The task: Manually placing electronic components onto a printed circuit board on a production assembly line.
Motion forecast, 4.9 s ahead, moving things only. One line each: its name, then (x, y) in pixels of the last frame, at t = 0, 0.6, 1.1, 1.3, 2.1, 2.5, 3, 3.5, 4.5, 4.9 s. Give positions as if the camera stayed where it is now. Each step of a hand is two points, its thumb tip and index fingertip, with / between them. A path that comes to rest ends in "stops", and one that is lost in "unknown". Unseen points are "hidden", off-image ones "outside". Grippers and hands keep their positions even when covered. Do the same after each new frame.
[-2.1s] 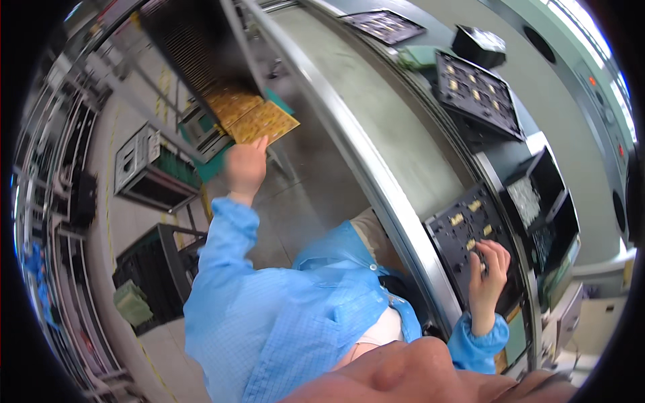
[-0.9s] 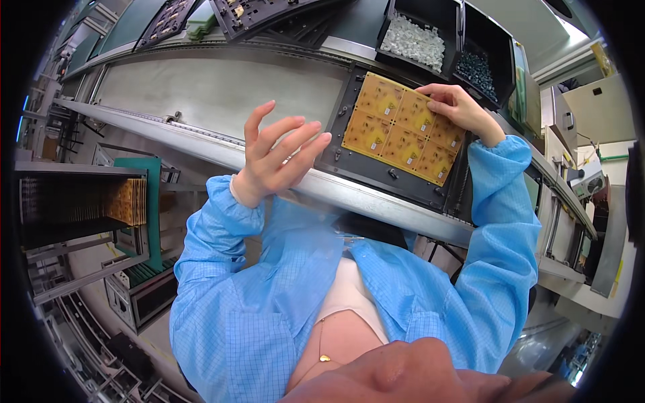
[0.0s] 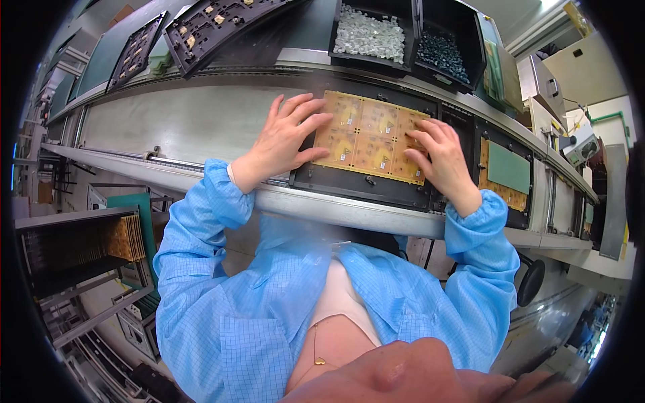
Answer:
left hand: (323, 148)/(328, 117) (302, 169)/(297, 145) (315, 167)/(298, 165) (314, 163)/(299, 165) (377, 177)/(358, 175) (379, 173)/(360, 175) (327, 115)/(327, 100) (336, 96)/(326, 89) (360, 35)/(356, 35) (369, 35)/(374, 33)
right hand: (412, 150)/(416, 130) (426, 186)/(430, 168) (432, 193)/(430, 185) (434, 190)/(429, 181) (432, 118)/(437, 116) (432, 116)/(439, 117) (395, 104)/(398, 94) (397, 102)/(396, 97) (425, 95)/(430, 95) (428, 52)/(430, 49)

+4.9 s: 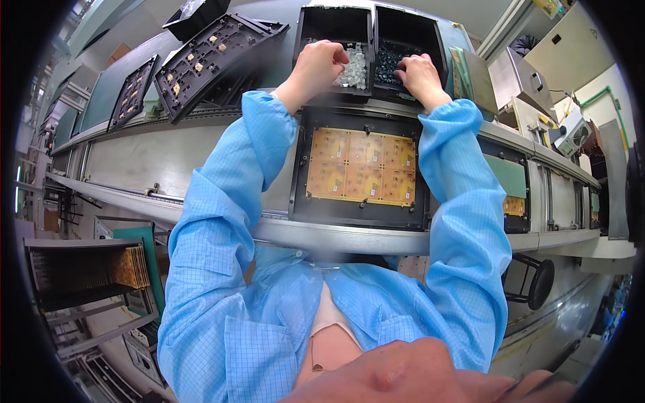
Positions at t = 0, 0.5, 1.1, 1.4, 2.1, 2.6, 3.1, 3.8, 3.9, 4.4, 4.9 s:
small white connector: (346, 57) (384, 130) (401, 133) (370, 129) (368, 133) (383, 136) stops
small dark capacitor: (397, 69) (409, 68) (416, 143) (385, 138) (389, 142) (403, 145) (389, 142) (379, 137) stops
small white connector: hidden hidden hidden hidden hidden hidden (339, 72) (328, 78) (326, 77) (317, 77) (319, 80)
left hand: (339, 64)/(344, 61) (377, 130)/(384, 125) (392, 133)/(399, 123) (360, 130)/(366, 120) (356, 128)/(361, 121) (342, 84)/(345, 80) (340, 69)/(336, 66) (327, 78)/(330, 74) (328, 76)/(331, 74) (320, 73)/(322, 73) (324, 77)/(325, 77)
right hand: (400, 71)/(403, 67) (411, 69)/(409, 65) (416, 140)/(408, 136) (381, 134)/(374, 130) (383, 137)/(377, 134) (404, 138)/(400, 129) (398, 138)/(392, 133) (397, 139)/(399, 135) (400, 138)/(402, 134) (403, 137)/(406, 134) (405, 132)/(405, 127)

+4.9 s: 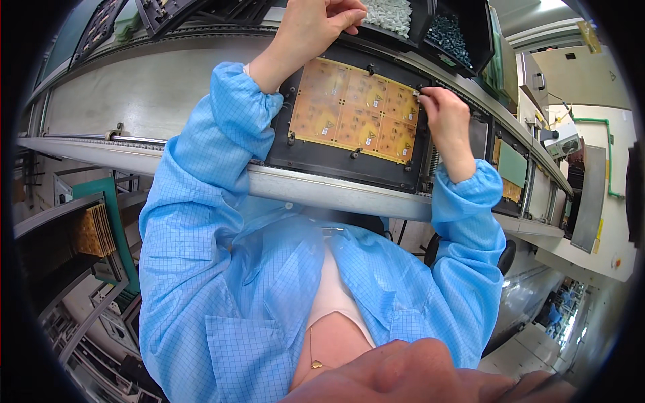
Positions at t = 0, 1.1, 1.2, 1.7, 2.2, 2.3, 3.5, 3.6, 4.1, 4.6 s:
small dark capacitor: (418, 98) (429, 110) stops
small white connector: (364, 16) (411, 127) (412, 127) (414, 129) (414, 125) (416, 127) (421, 137) stops
small dark capacitor: hidden hidden hidden (426, 27) (440, 28) (451, 33) (420, 139) (422, 139) (424, 140) (427, 139)
small white connector: hidden hidden hidden hidden hidden hidden (374, 43) (372, 48) (372, 52) (368, 55)
left hand: (366, 14)/(364, 15) (392, 117)/(392, 113) (391, 117)/(391, 113) (392, 124)/(391, 117) (393, 119)/(392, 115) (395, 123)/(394, 120) (368, 43)/(371, 38) (364, 47)/(367, 43) (365, 54)/(369, 48) (365, 57)/(367, 52)
right hand: (425, 94)/(426, 90) (424, 28)/(425, 26) (425, 32)/(422, 31) (426, 22)/(428, 23) (429, 22)/(428, 24) (443, 33)/(437, 32) (423, 142)/(423, 136) (426, 142)/(426, 136) (429, 142)/(429, 135) (434, 140)/(433, 133)

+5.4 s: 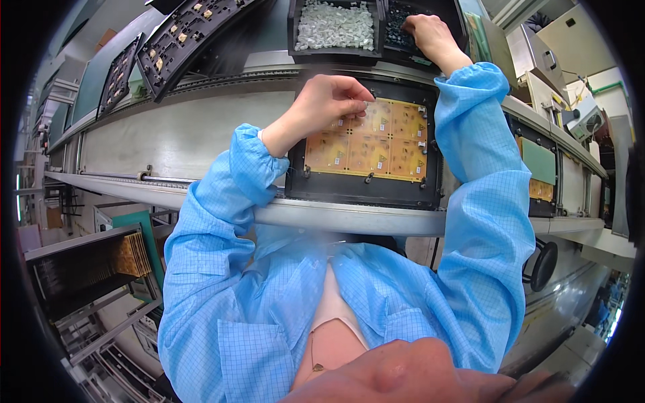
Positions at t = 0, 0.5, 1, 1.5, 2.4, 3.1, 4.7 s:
small white connector: (372, 101) (381, 99) (375, 99) (375, 100) (394, 107) (383, 99) hidden
small dark capacitor: (405, 24) (412, 31) (428, 86) (420, 91) (426, 103) (421, 103) (421, 116)
left hand: (363, 106)/(368, 102) (378, 99)/(379, 89) (369, 99)/(370, 95) (370, 101)/(369, 94) (381, 120)/(386, 109) (377, 94)/(375, 94) (389, 80)/(388, 73)
right hand: (411, 29)/(405, 24) (415, 30)/(413, 24) (430, 85)/(429, 80) (422, 92)/(422, 86) (430, 102)/(427, 98) (425, 101)/(422, 100) (433, 115)/(431, 109)

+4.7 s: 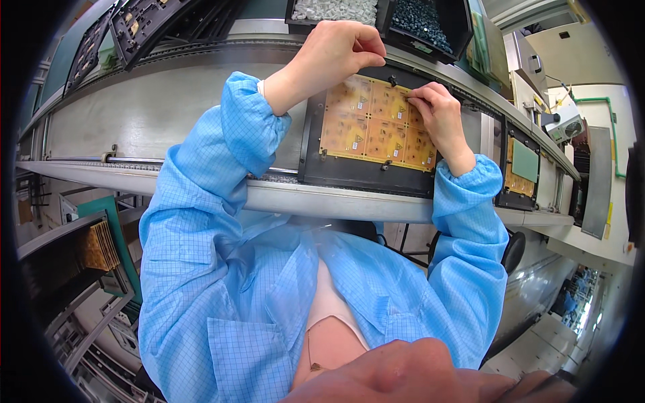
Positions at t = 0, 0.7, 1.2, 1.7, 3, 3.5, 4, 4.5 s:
small dark capacitor: (406, 97) (406, 98) (405, 101) (413, 101) (362, 88) stops
small white connector: (384, 58) (381, 53) (384, 60) (374, 71) (370, 105) (367, 85) (360, 81) (368, 82)
small dark capacitor: hidden hidden hidden hidden hidden (410, 23) (413, 23) (408, 56)
left hand: (379, 60)/(379, 52) (381, 54)/(379, 48) (380, 57)/(379, 51) (371, 68)/(370, 63) (353, 102)/(349, 97) (343, 81)/(343, 79) (338, 75)/(335, 72) (340, 72)/(337, 69)
right hand: (415, 97)/(414, 92) (418, 101)/(417, 95) (412, 102)/(412, 97) (423, 99)/(420, 92) (448, 103)/(451, 95) (412, 25)/(413, 21) (420, 25)/(418, 19) (415, 60)/(412, 52)

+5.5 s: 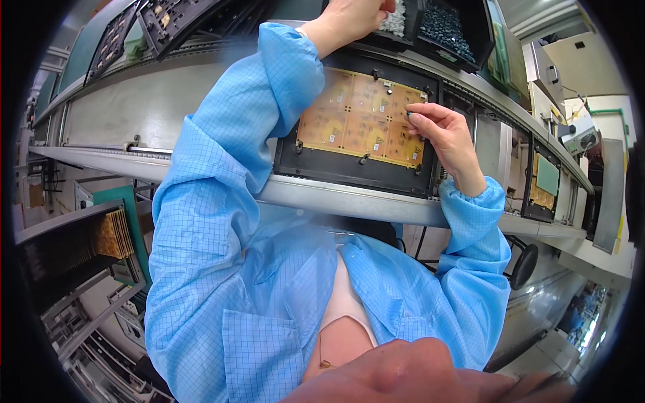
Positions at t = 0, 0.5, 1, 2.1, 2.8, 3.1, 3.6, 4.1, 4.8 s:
small dark capacitor: (408, 114) (399, 119) (398, 126) (398, 131) (400, 133) stops
small white connector: (389, 10) (385, 45) (382, 47) (382, 47) (388, 65) (391, 86) (383, 97) (378, 111) (390, 94)
small dark capacitor: hidden hidden hidden hidden hidden hidden (432, 16) (417, 55) (384, 100)
left hand: (387, 8)/(389, 8) (381, 46)/(385, 43) (378, 49)/(382, 44) (379, 46)/(380, 49) (383, 68)/(383, 68) (383, 90)/(391, 88) (378, 100)/(378, 92) (375, 113)/(374, 106) (382, 90)/(389, 86)
right hand: (414, 116)/(407, 107) (415, 124)/(414, 116) (421, 131)/(419, 123) (421, 139)/(418, 130) (418, 137)/(416, 130) (457, 27)/(460, 19) (435, 18)/(435, 17) (426, 62)/(423, 52) (387, 104)/(385, 96)

